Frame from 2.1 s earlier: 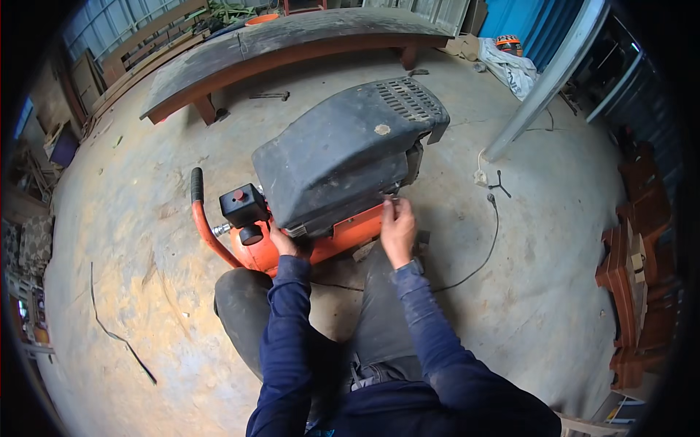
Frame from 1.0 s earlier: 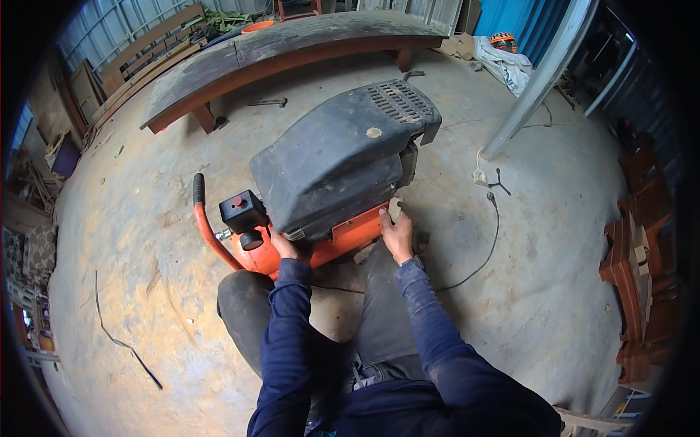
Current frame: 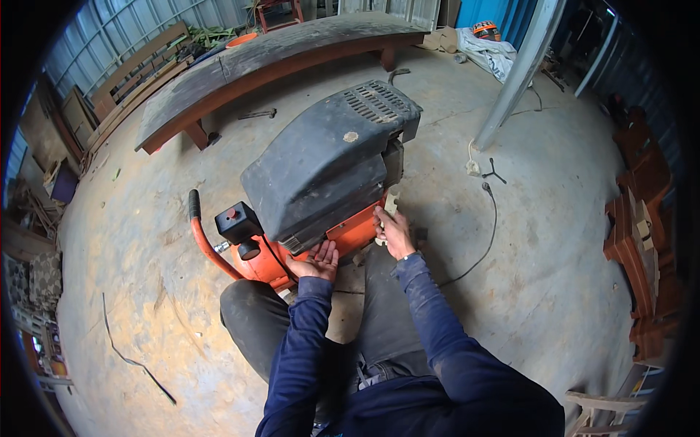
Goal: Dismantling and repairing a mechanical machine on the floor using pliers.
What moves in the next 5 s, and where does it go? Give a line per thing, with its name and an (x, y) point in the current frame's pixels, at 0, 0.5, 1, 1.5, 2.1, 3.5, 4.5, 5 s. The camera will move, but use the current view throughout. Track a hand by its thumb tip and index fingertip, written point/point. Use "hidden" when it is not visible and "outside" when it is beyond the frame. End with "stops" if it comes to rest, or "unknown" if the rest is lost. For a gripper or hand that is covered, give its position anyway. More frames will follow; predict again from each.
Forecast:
small metal wrench: (381, 222) (395, 208) (394, 196) (392, 197) (394, 191) (389, 198) (386, 213) (347, 232)
left hand: (283, 249)/(318, 242) (276, 246)/(297, 242) (277, 244)/(298, 243) (278, 243)/(298, 242) (291, 248)/(317, 244) (373, 216)/(378, 210) (377, 217)/(376, 211) (354, 227)/(365, 229)
right hand: (380, 210)/(378, 214) (398, 203)/(396, 203) (391, 200)/(388, 198) (389, 202)/(387, 198) (391, 197)/(389, 194) (392, 199)/(390, 199) (389, 226)/(389, 205) (351, 242)/(348, 231)

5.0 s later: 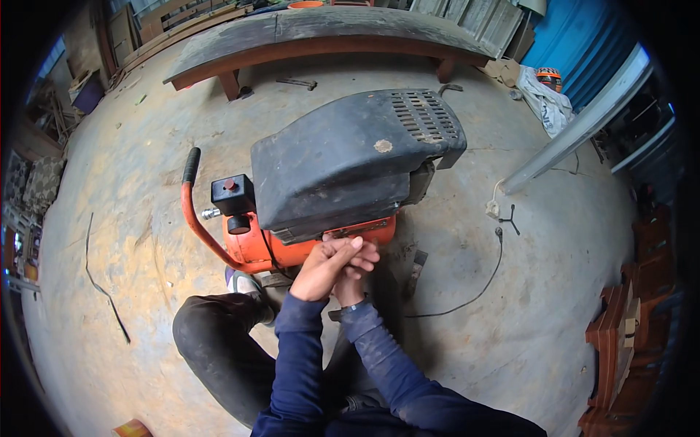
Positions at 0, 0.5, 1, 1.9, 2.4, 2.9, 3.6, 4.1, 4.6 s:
small metal wrench: (348, 235) (398, 217) (412, 209) (357, 233) (410, 211) (405, 212) (397, 214) hidden hidden
left hand: (356, 239)/(367, 245) (333, 233)/(344, 242) (381, 231)/(387, 221) (344, 234)/(338, 235) (373, 231)/(380, 223) (386, 234)/(391, 221) (370, 230)/(393, 226) (365, 224)/(391, 221) (362, 225)/(384, 220)
right hand: (348, 248)/(349, 234) (387, 219)/(408, 208) (412, 211)/(425, 195) (344, 247)/(363, 225) (420, 203)/(432, 197) (374, 248)/(373, 240) (391, 209)/(413, 197) (387, 209)/(403, 196) (383, 216)/(395, 206)

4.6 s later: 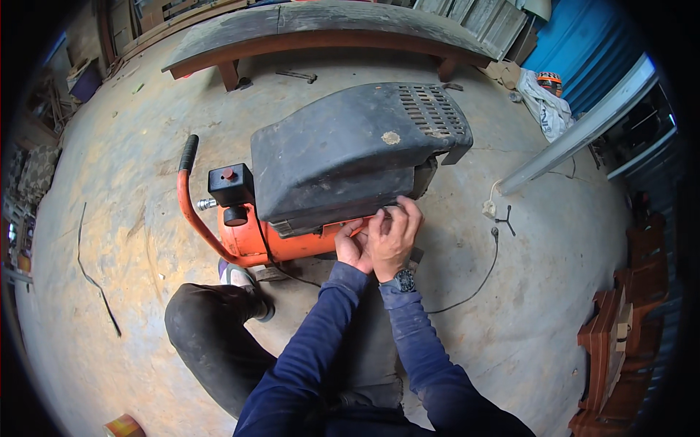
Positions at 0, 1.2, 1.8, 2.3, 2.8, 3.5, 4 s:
small metal wrench: hidden (414, 212) (362, 231) (409, 217) (399, 226) (361, 223) (411, 209)
left hand: (359, 220)/(381, 216) (365, 224)/(383, 217) (317, 240)/(327, 237) (386, 225)/(389, 215) (379, 231)/(377, 222) (306, 233)/(320, 232) (320, 235)/(334, 237)
right hand: (382, 211)/(394, 202) (420, 218)/(434, 205) (331, 248)/(350, 237) (400, 222)/(413, 207) (404, 233)/(414, 228) (331, 232)/(356, 222) (431, 198)/(445, 197)

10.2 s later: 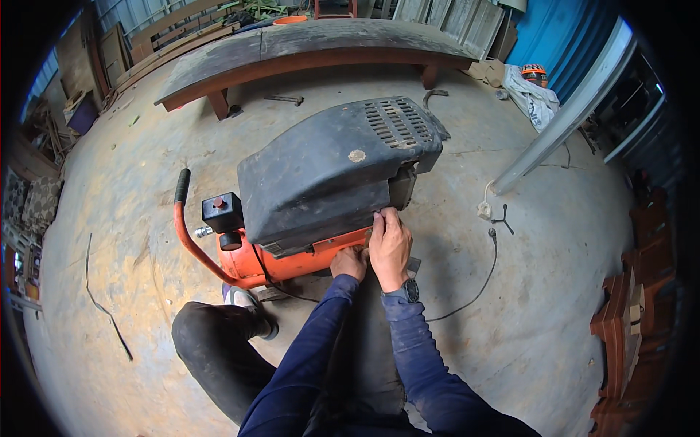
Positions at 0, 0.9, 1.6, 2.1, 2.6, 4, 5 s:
small metal wrench: hidden hidden (360, 240) (351, 247) (366, 233) (390, 220) (399, 222)
left hand: (367, 251)/(361, 250) (368, 251)/(362, 252) (346, 256)/(340, 253) (326, 248)/(313, 235) (156, 207)/(145, 194) (192, 211)/(178, 200) (182, 222)/(171, 209)
right hand: (380, 214)/(382, 217) (382, 211)/(386, 213) (348, 270)/(360, 247) (343, 257)/(344, 244) (360, 231)/(376, 220) (391, 223)/(397, 221) (403, 218)/(411, 212)

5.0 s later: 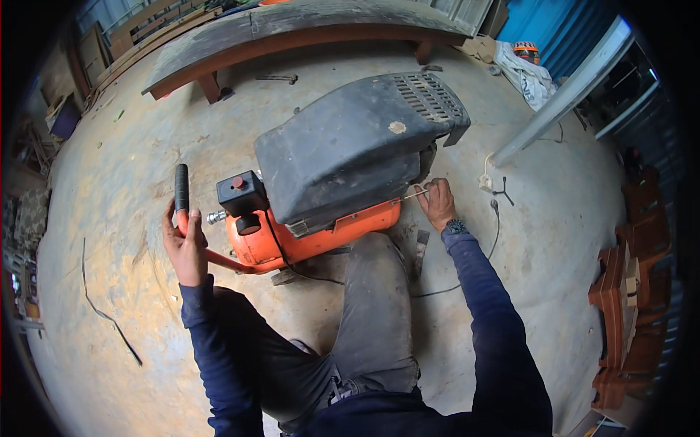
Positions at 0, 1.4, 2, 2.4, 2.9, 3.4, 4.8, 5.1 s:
small metal wrench: (413, 194) (411, 201) (412, 201) (411, 202) (409, 204) (411, 201) (355, 254) (371, 220)
right hand: (417, 191)/(426, 185) (419, 197)/(424, 191) (417, 200)/(424, 193) (414, 202)/(422, 195) (415, 205)/(423, 200) (420, 204)/(421, 200) (374, 260)/(375, 260) (394, 222)/(394, 221)

